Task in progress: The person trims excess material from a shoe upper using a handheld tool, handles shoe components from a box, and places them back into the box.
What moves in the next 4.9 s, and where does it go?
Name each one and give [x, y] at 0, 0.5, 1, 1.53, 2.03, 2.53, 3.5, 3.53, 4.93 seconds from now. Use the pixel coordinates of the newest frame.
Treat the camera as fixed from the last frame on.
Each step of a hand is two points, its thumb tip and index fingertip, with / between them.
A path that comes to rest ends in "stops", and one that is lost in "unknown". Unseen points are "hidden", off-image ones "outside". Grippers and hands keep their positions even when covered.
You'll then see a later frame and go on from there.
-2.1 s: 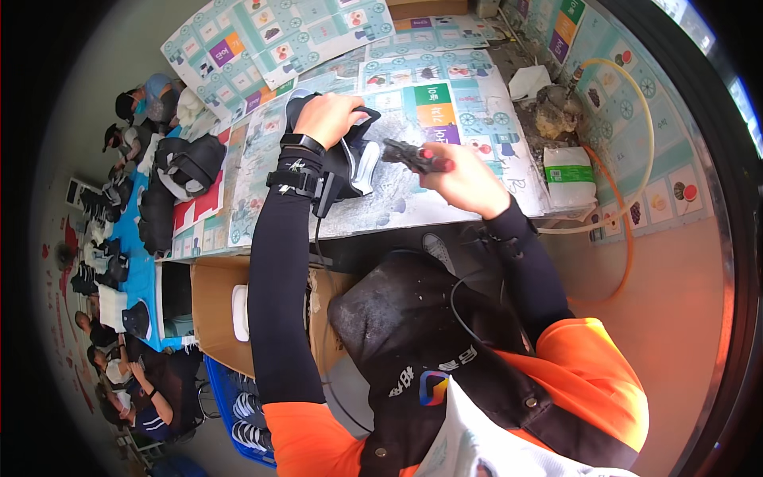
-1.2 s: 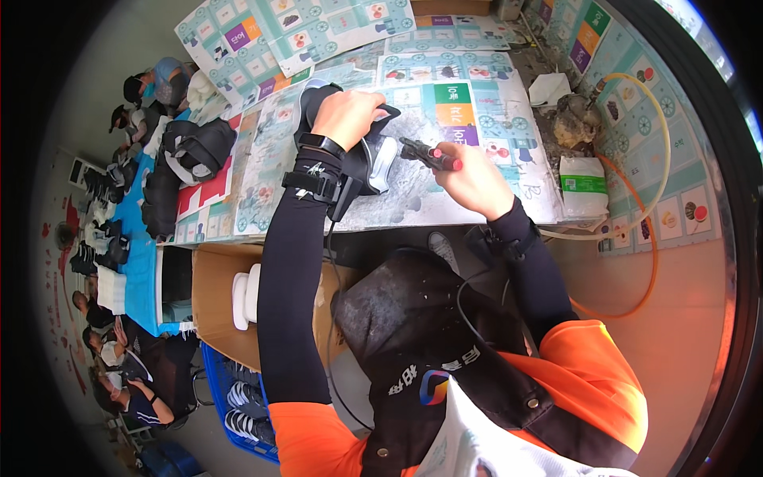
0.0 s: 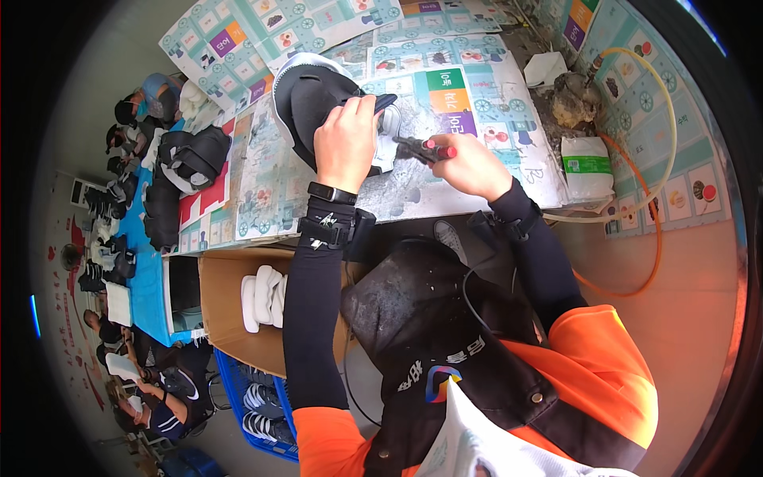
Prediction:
black spray gun with red knobs: [423, 150] [427, 151] [444, 146] [422, 149] [418, 159] [429, 146] [527, 133] [527, 133] [514, 124]
black shoe upper with grey lining: [324, 110] [307, 114] [330, 120] [327, 130] [325, 136] [327, 133] [334, 193] [334, 195] [355, 150]
left hand: [378, 115]/[372, 104] [343, 115]/[339, 104] [365, 147]/[358, 128] [355, 161]/[349, 147] [354, 167]/[346, 154] [355, 166]/[347, 153] [280, 234]/[282, 220] [278, 238]/[279, 223] [314, 140]/[303, 126]
right hand: [437, 170]/[431, 161] [441, 167]/[437, 164] [454, 170]/[449, 161] [440, 160]/[434, 158] [432, 171]/[427, 165] [438, 162]/[436, 162] [397, 175]/[406, 156] [399, 176]/[404, 160] [516, 142]/[522, 131]

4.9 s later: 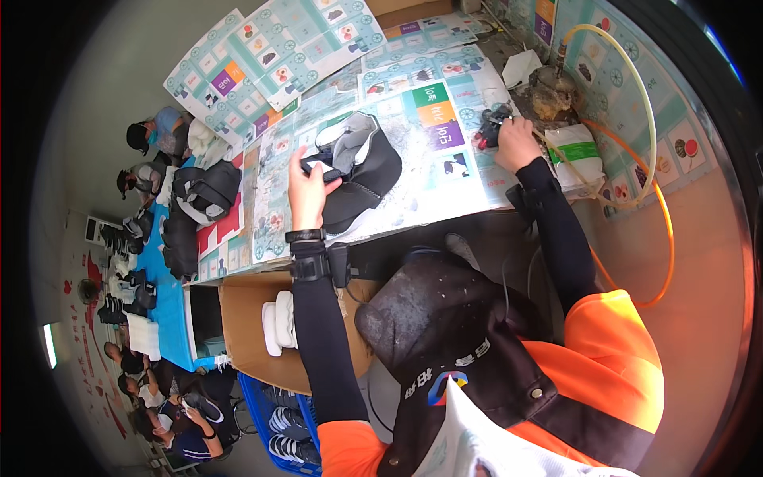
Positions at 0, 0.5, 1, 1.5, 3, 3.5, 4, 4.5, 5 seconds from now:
black spray gun with red knobs: [495, 125] [462, 157] [442, 190] [453, 199] [462, 217] [466, 207] [456, 214] [467, 184] [466, 178]
black shoe upper with grey lining: [355, 171] [359, 167] [359, 165] [362, 165] [363, 163] [346, 160] [347, 160] [347, 156] [349, 164]
left hand: [316, 165]/[306, 153] [346, 155]/[318, 157] [345, 153]/[319, 157] [350, 156]/[319, 157] [323, 144]/[335, 134] [319, 134]/[333, 133] [316, 141]/[328, 139] [311, 137]/[320, 140] [319, 142]/[317, 141]
right hand: [504, 144]/[508, 133] [456, 185]/[452, 177] [444, 211]/[442, 204] [459, 220]/[457, 213] [468, 240]/[464, 228] [468, 234]/[464, 224] [461, 240]/[457, 228] [474, 214]/[464, 201] [471, 208]/[465, 199]

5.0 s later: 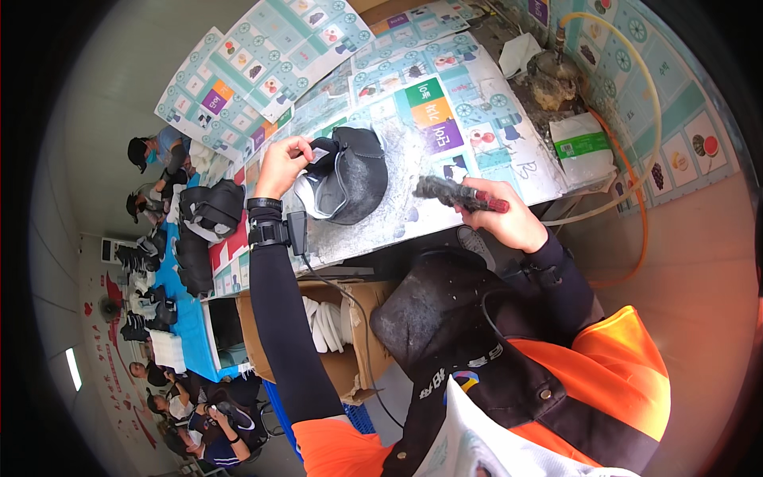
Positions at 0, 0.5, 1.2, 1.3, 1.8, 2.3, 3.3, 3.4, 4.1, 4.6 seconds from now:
black spray gun with red knobs: [459, 194] [470, 197] [515, 124] [504, 133] [508, 140] stops
black shoe upper with grey lining: [345, 175] [350, 172] [388, 306] [387, 319] [371, 332] hidden hidden hidden hidden hidden
black shoe upper with white edging: hidden hidden hidden hidden hidden hidden [374, 305] [375, 304] [351, 315] [316, 335]
left hand: [311, 156]/[309, 157] [319, 153]/[309, 141] [334, 277]/[332, 274] [334, 291]/[336, 290] [324, 309]/[324, 305] [222, 342]/[228, 341] [381, 307]/[383, 316] [381, 307]/[383, 315] [347, 322]/[346, 325] [320, 351]/[317, 356]
right hand: [471, 219]/[464, 209] [481, 222]/[475, 214] [519, 131]/[520, 103] [510, 142]/[508, 115] [491, 164]/[481, 147] [492, 167]/[480, 155] [445, 185]/[469, 170] [444, 184]/[469, 170] [443, 186]/[465, 175] [473, 165]/[467, 160]

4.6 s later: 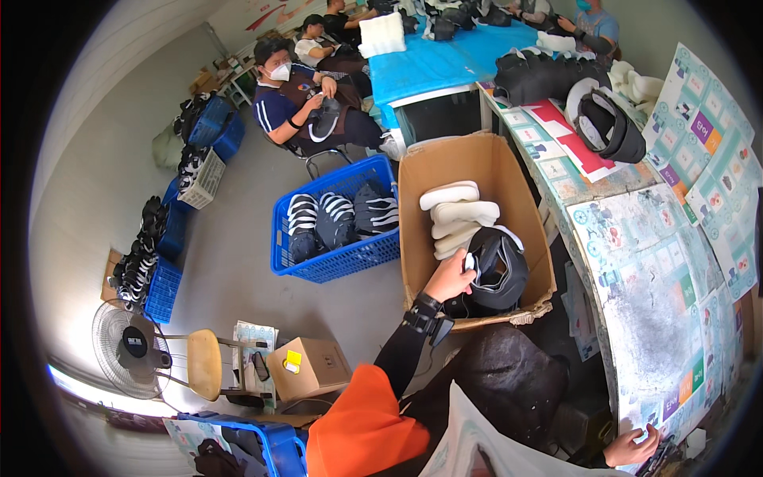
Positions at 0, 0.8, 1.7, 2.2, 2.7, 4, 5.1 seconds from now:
black shoe upper with white edging: [495, 267] [472, 277] [492, 295] [685, 347] [666, 343] [495, 338] [492, 340]
small black fabric piece: hidden [475, 229] [449, 236] [434, 239] [460, 294] hidden hidden
left hand: [473, 272]/[465, 267] [437, 291]/[431, 288] [445, 304]/[447, 280] [413, 252]/[414, 252] [444, 295]/[436, 285] [469, 336]/[463, 285] [490, 337]/[480, 289]
right hand: [648, 433]/[652, 427] outside [523, 339]/[520, 351] [681, 406]/[686, 389] [671, 421]/[674, 408] unknown

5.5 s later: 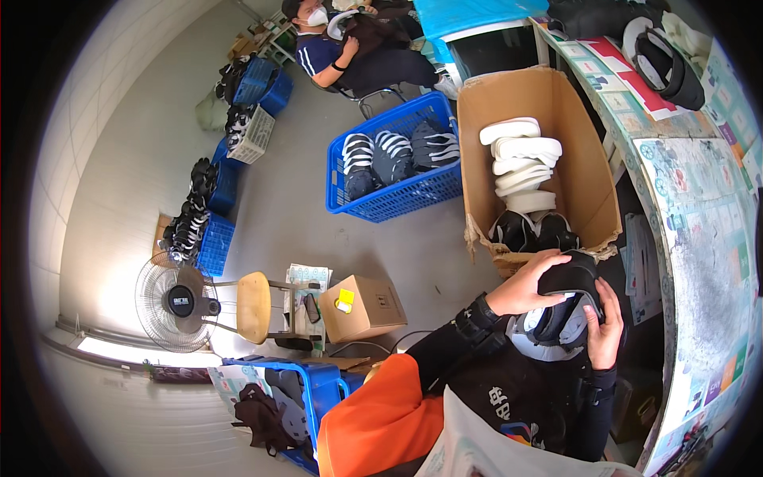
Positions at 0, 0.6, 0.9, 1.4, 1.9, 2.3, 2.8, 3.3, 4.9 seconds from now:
black shoe upper with white edging: [558, 308] [554, 313] [557, 319] [563, 320] [562, 321] [562, 320] [558, 323] [562, 320] [569, 310]
left hand: [560, 302]/[570, 258] [549, 292]/[554, 279] [553, 280]/[548, 278] [546, 297]/[543, 298] [556, 301]/[548, 300] [561, 297]/[551, 297] [559, 302]/[547, 299] [560, 299]/[549, 298] [564, 275]/[582, 264]
right hand: [584, 309]/[599, 282] [591, 309]/[594, 305] [599, 308]/[597, 311] [606, 306]/[601, 310] [619, 319]/[628, 292] [632, 393]/[629, 380] [585, 370]/[634, 283] [613, 316]/[666, 245] [597, 307]/[593, 304]

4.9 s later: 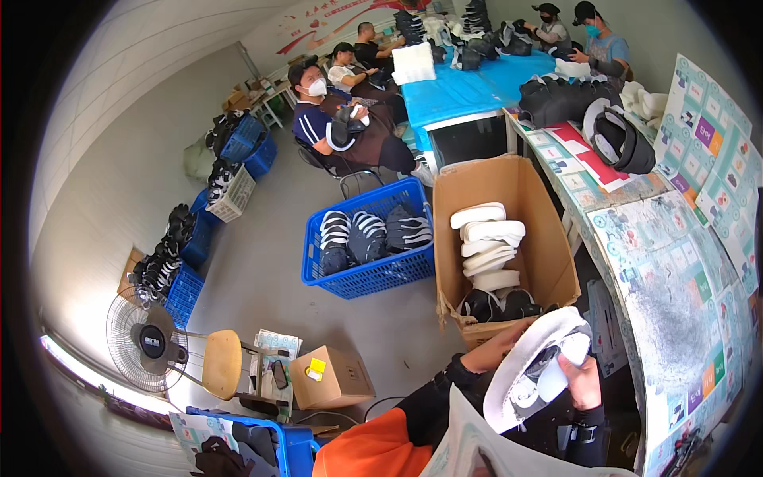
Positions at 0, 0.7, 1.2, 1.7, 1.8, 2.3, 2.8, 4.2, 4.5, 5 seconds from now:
black spray gun with red knobs: [684, 446] [684, 446] [684, 446] [684, 446] [684, 446] [684, 446] [684, 446] hidden [689, 443] [704, 428]
black shoe upper with white edging: [536, 364] [547, 329] [537, 331] [534, 299] [506, 305] [526, 315] [570, 320] [662, 309] [675, 310] [669, 299]
left hand: [529, 333]/[544, 323] [508, 292]/[513, 284] [500, 309]/[496, 301] [481, 301]/[470, 293] [474, 305]/[462, 297] [480, 303]/[472, 294] [523, 289]/[539, 292] [663, 261]/[662, 273] [693, 265]/[679, 269] [685, 256]/[668, 249]
right hand: [562, 359]/[558, 357] [586, 353]/[618, 323] [611, 459]/[610, 460] [545, 356]/[539, 330] [543, 367]/[561, 322] [598, 351]/[630, 318] [591, 327]/[595, 322] unknown

